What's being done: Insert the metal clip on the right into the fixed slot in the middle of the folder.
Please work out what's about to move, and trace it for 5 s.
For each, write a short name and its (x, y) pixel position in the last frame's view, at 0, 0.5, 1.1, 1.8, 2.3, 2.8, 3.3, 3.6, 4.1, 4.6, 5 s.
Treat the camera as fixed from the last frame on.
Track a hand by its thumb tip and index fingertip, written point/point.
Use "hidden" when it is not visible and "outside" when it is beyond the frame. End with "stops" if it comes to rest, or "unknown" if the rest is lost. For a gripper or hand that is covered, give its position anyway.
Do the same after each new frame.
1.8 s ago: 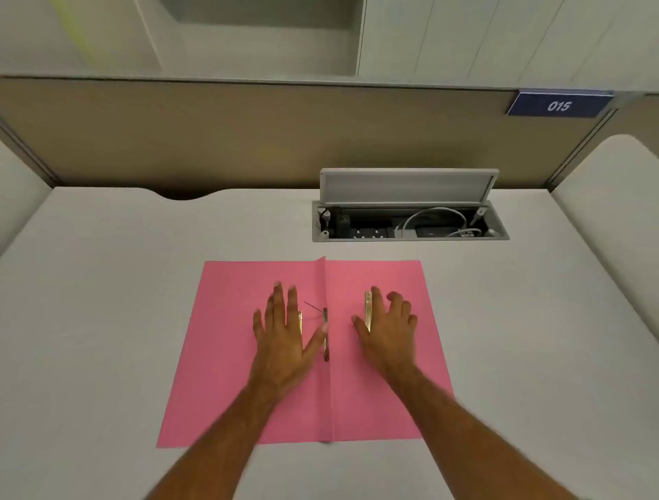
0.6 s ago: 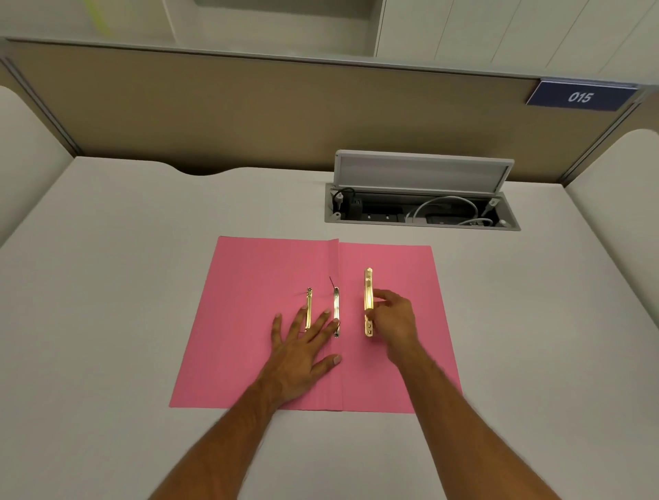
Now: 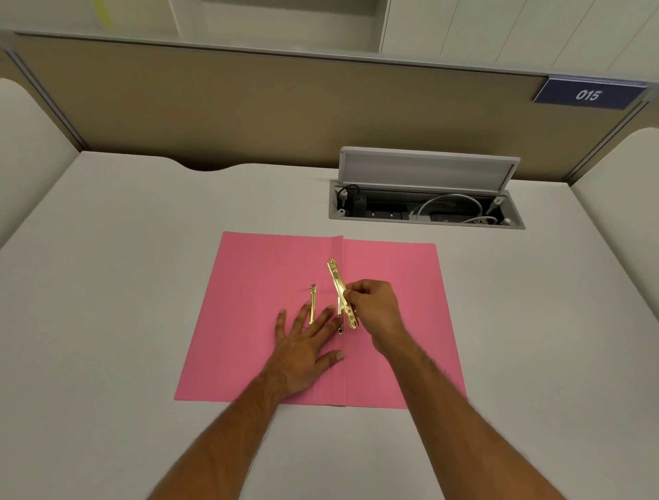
gold metal clip bar: (342, 294) (345, 296) (338, 299) (337, 303) (340, 308) stops
left hand: (343, 350)/(340, 312) (343, 350)/(339, 312) (335, 320)/(345, 315) (346, 326)/(342, 305) (341, 336)/(337, 308) (342, 334)/(339, 311) (340, 336)/(339, 315) (340, 336)/(339, 315) (340, 336)/(338, 314) (342, 335)/(340, 313) (336, 332)/(340, 310)
right hand: (350, 294)/(342, 292) (352, 298)/(344, 296) (344, 303)/(343, 302) (341, 307)/(342, 305) (345, 310)/(350, 299) (339, 290)/(339, 283) (350, 283)/(348, 284) (347, 282)/(345, 280) (343, 274)/(339, 272) (346, 289)/(351, 294) (348, 329)/(343, 327)

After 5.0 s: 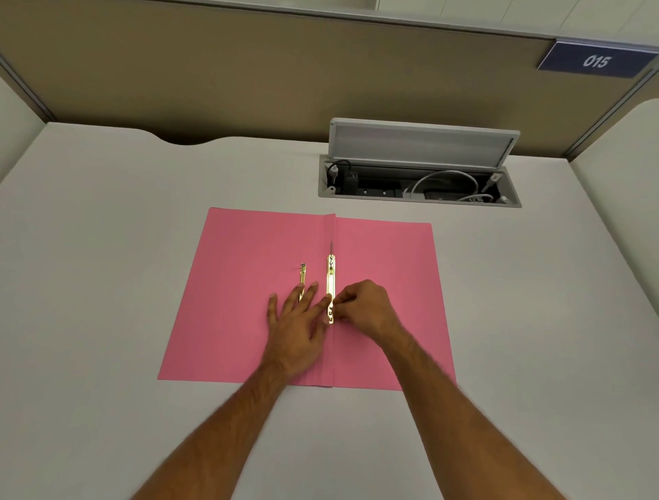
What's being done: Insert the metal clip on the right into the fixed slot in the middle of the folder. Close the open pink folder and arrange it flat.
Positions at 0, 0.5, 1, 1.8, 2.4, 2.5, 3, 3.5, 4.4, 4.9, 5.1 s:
pink paper folder: (317, 294) (317, 294) (317, 294) (317, 294) (317, 294) (317, 294) (320, 293) (318, 297) (382, 307) (396, 297) (389, 296)
left hand: (325, 315)/(329, 292) (321, 313)/(328, 293) (323, 313)/(328, 292) (320, 315)/(328, 293) (282, 290)/(275, 269) (268, 287)/(251, 267) (235, 286)/(212, 281) (186, 266)/(164, 260) (384, 210)/(377, 207) (428, 255)/(422, 260) (405, 288)/(394, 279)
right hand: (338, 312)/(332, 310) (339, 324)/(336, 320) (325, 322)/(326, 323) (340, 325)/(336, 322) (325, 349)/(336, 284) (325, 348)/(336, 282) (327, 348)/(333, 290) (326, 350)/(336, 288) (410, 201)/(404, 195) (443, 246)/(437, 242) (434, 275)/(445, 256)

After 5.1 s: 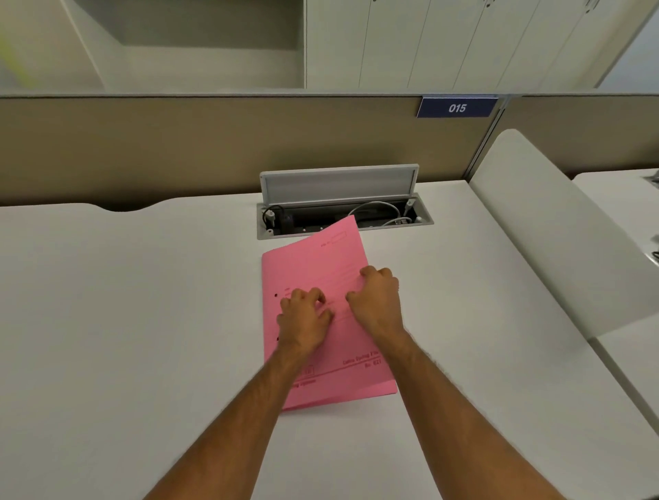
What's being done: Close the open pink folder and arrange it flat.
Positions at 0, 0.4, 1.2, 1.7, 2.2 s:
pink paper folder: (323, 316) (323, 322) (307, 304) (223, 270) (197, 239)
left hand: (334, 306)/(325, 301) (310, 333)/(278, 312) (263, 308)/(253, 290) (177, 278)/(149, 253) (155, 248)/(152, 239)
right hand: (353, 290)/(362, 273) (343, 323)/(364, 301) (338, 304)/(366, 284) (278, 272)/(283, 254) (246, 248)/(248, 229)

